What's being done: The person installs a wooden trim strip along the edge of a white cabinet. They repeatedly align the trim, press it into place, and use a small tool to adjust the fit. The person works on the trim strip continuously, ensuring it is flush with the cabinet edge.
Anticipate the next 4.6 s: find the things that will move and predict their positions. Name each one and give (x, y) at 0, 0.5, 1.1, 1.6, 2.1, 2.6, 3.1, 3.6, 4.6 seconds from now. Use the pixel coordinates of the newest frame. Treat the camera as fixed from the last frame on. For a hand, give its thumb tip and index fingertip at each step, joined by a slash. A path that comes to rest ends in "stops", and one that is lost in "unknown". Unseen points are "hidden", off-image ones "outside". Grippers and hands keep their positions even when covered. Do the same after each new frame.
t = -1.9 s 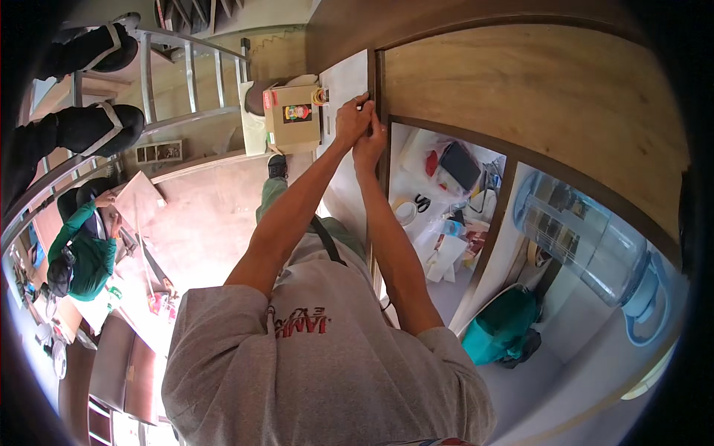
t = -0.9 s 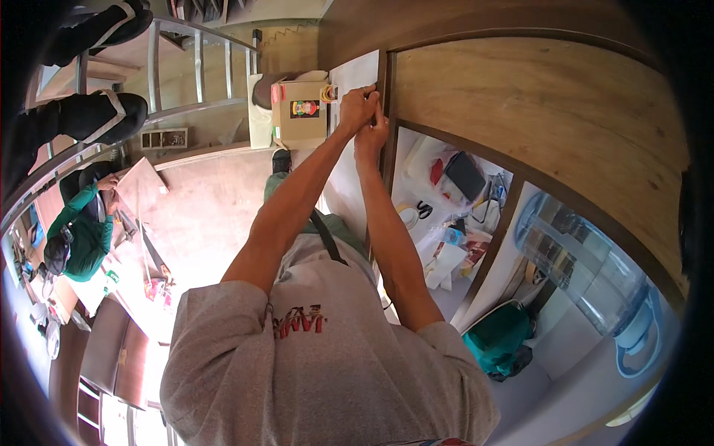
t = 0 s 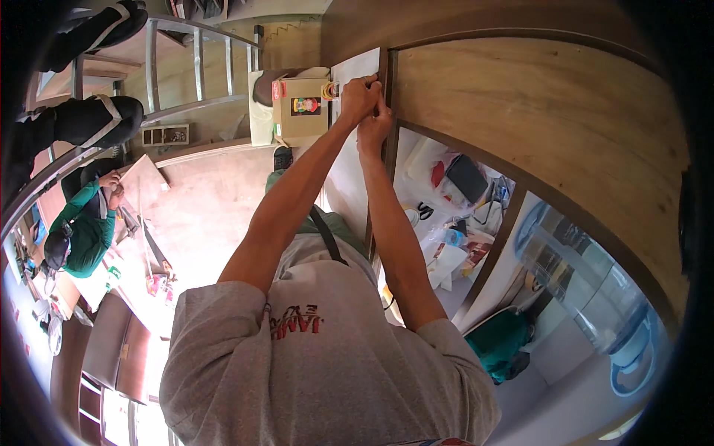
flat metal blade tool with pale handle: (376, 105) (378, 102) (381, 87) (378, 100) (377, 103) (378, 101) (379, 97) (380, 95) (383, 91)
left hand: (378, 82)/(372, 77) (380, 77)/(375, 72) (382, 66)/(376, 61) (380, 76)/(376, 71) (379, 78)/(375, 73) (382, 77)/(376, 71) (381, 74)/(377, 69) (381, 72)/(377, 66) (383, 68)/(381, 61)
right hand: (363, 102)/(374, 89) (367, 97)/(374, 85) (370, 83)/(378, 71) (368, 98)/(378, 83) (366, 97)/(378, 83) (366, 95)/(378, 83) (368, 94)/(377, 79) (368, 90)/(378, 76) (372, 83)/(380, 71)

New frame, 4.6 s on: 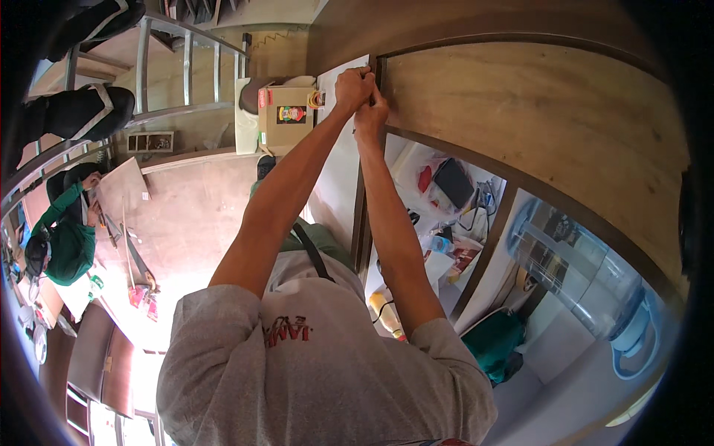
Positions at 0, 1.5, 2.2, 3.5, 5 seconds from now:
flat metal blade tool with pale handle: (370, 97) (373, 86) (364, 153) (373, 212) (365, 251)
left hand: (372, 74)/(369, 68) (373, 65)/(370, 60) (375, 67)/(360, 54) (360, 101)/(354, 88) (359, 114)/(351, 104)
right hand: (360, 89)/(368, 77) (362, 77)/(368, 67) (367, 173)/(374, 156) (366, 227)/(380, 215) (359, 259)/(365, 241)

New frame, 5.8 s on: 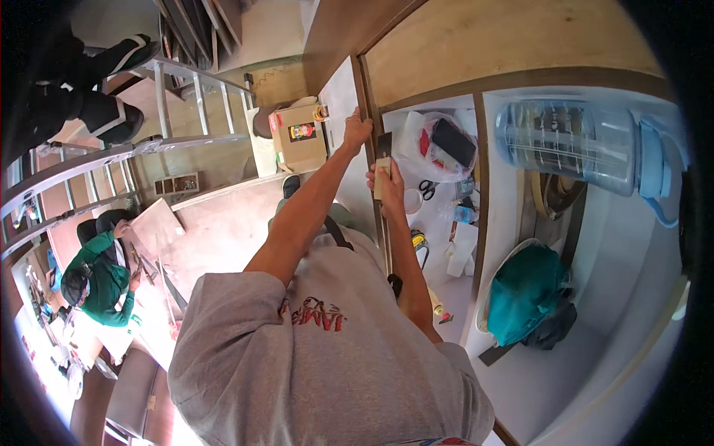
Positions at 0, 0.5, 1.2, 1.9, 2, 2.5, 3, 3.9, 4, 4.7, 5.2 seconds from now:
flat metal blade tool with pale handle: (384, 158) (371, 149) (359, 137) (358, 134) (356, 133) (356, 132) (357, 129) (399, 173) (413, 204) (406, 222) (354, 239)
roll of masking tape: (412, 201) (412, 201) (412, 201) (412, 201) (412, 201) (412, 201) (412, 201) (412, 201) (405, 204) (135, 232) (65, 287)
left hand: (368, 122)/(358, 111) (358, 121)/(356, 118) (366, 134)/(358, 124) (365, 133)/(358, 123) (363, 132)/(355, 122) (363, 130)/(356, 121) (364, 129)/(354, 121) (385, 185)/(386, 175) (401, 203)/(408, 194) (146, 230)/(151, 227) (70, 290)/(67, 283)
right hand: (380, 167)/(384, 155) (369, 156)/(371, 145) (353, 144)/(358, 133) (350, 141)/(356, 130) (346, 142)/(352, 132) (350, 140)/(352, 133) (351, 140)/(353, 133) (391, 189)/(401, 174) (407, 212)/(418, 199) (400, 239)/(408, 222) (350, 256)/(355, 236)

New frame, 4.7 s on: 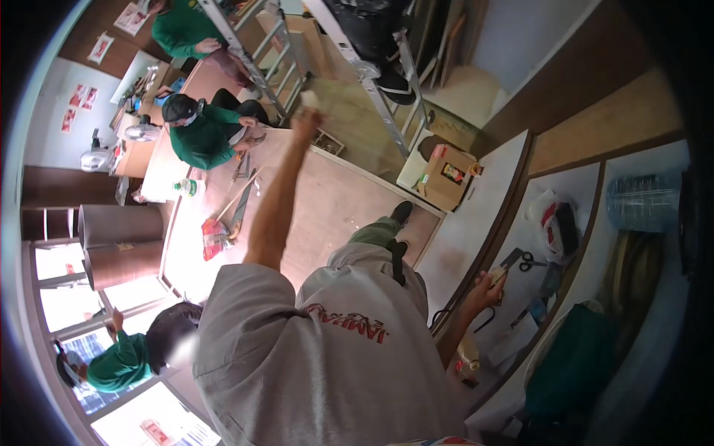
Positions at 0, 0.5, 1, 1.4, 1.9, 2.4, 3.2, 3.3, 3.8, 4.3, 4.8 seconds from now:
flat metal blade tool with pale handle: (503, 266) (466, 241) (404, 200) (412, 206) (444, 212) (489, 202) (507, 185) (507, 183) stops
roll of masking tape: (309, 100) (203, 79) (184, 71) (207, 42) hidden hidden hidden hidden hidden hidden hidden
left hand: (316, 108)/(319, 112) (205, 83)/(206, 79) (183, 76)/(183, 74) (207, 80)/(204, 75) (391, 170)/(398, 172) (491, 203)/(489, 195) (513, 186)/(506, 179) stops
right hand: (490, 276)/(503, 270) (452, 252)/(466, 242) (389, 212)/(406, 202) (394, 217)/(413, 210) (430, 218)/(442, 214) (479, 214)/(488, 205) (500, 192)/(508, 190) (499, 189)/(508, 185) (498, 184)/(499, 184) (503, 183)/(502, 181) (501, 179)/(502, 178)

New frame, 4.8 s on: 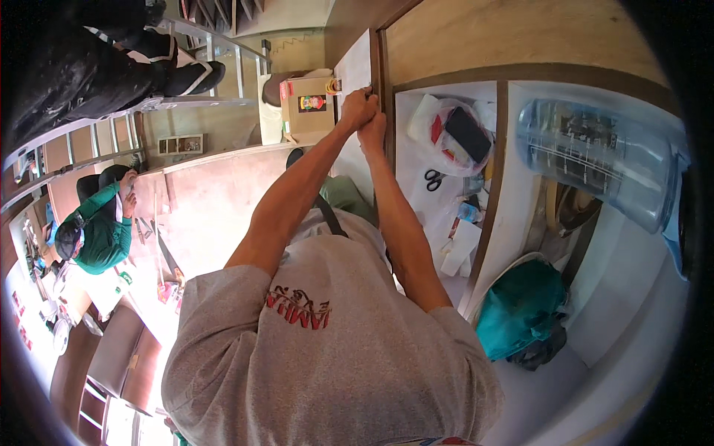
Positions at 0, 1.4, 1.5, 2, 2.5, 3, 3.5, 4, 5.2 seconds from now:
flat metal blade tool with pale handle: (369, 95) (369, 92) (368, 87) (370, 91) (369, 85) (370, 83) (371, 79) (371, 82) (370, 75)
left hand: (374, 97)/(367, 89) (375, 92)/(367, 83) (375, 88)/(367, 80) (375, 93)/(370, 85) (375, 88)/(368, 79) (377, 82)/(369, 74) (377, 80)/(369, 73) (377, 85)/(369, 77) (375, 75)/(369, 68)
right hand: (358, 105)/(360, 100) (357, 105)/(360, 103) (356, 100)/(360, 97) (372, 97)/(360, 93) (364, 92)/(359, 89) (362, 92)/(361, 87) (359, 90)/(363, 86) (363, 92)/(360, 92) (358, 87)/(362, 82)

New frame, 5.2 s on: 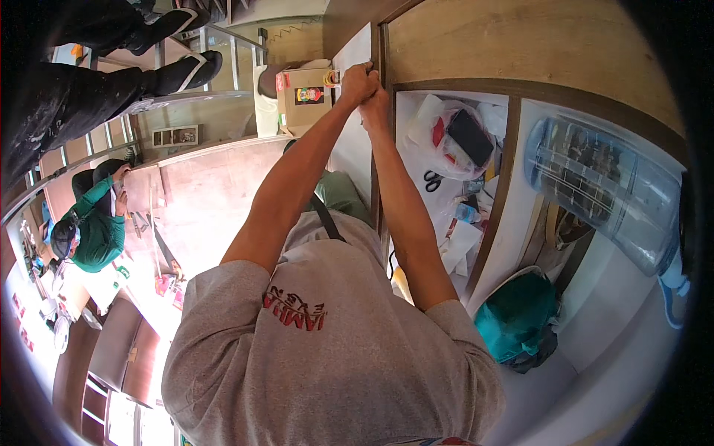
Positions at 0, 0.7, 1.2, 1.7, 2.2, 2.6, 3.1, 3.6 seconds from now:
flat metal blade tool with pale handle: (370, 72) (371, 71) (372, 67) (372, 63) (373, 60) (370, 56) (367, 52) (379, 132)
left hand: (376, 72)/(369, 65) (377, 69)/(369, 61) (377, 67)/(371, 59) (377, 63)/(370, 54) (377, 61)/(372, 53) (375, 57)/(369, 49) (373, 54)/(368, 46) (369, 57)/(360, 50)
right hand: (357, 84)/(361, 79) (358, 82)/(363, 77) (359, 76)/(363, 73) (360, 73)/(362, 71) (363, 69)/(364, 68) (357, 71)/(361, 66) (360, 64)/(362, 62) (376, 143)/(380, 128)

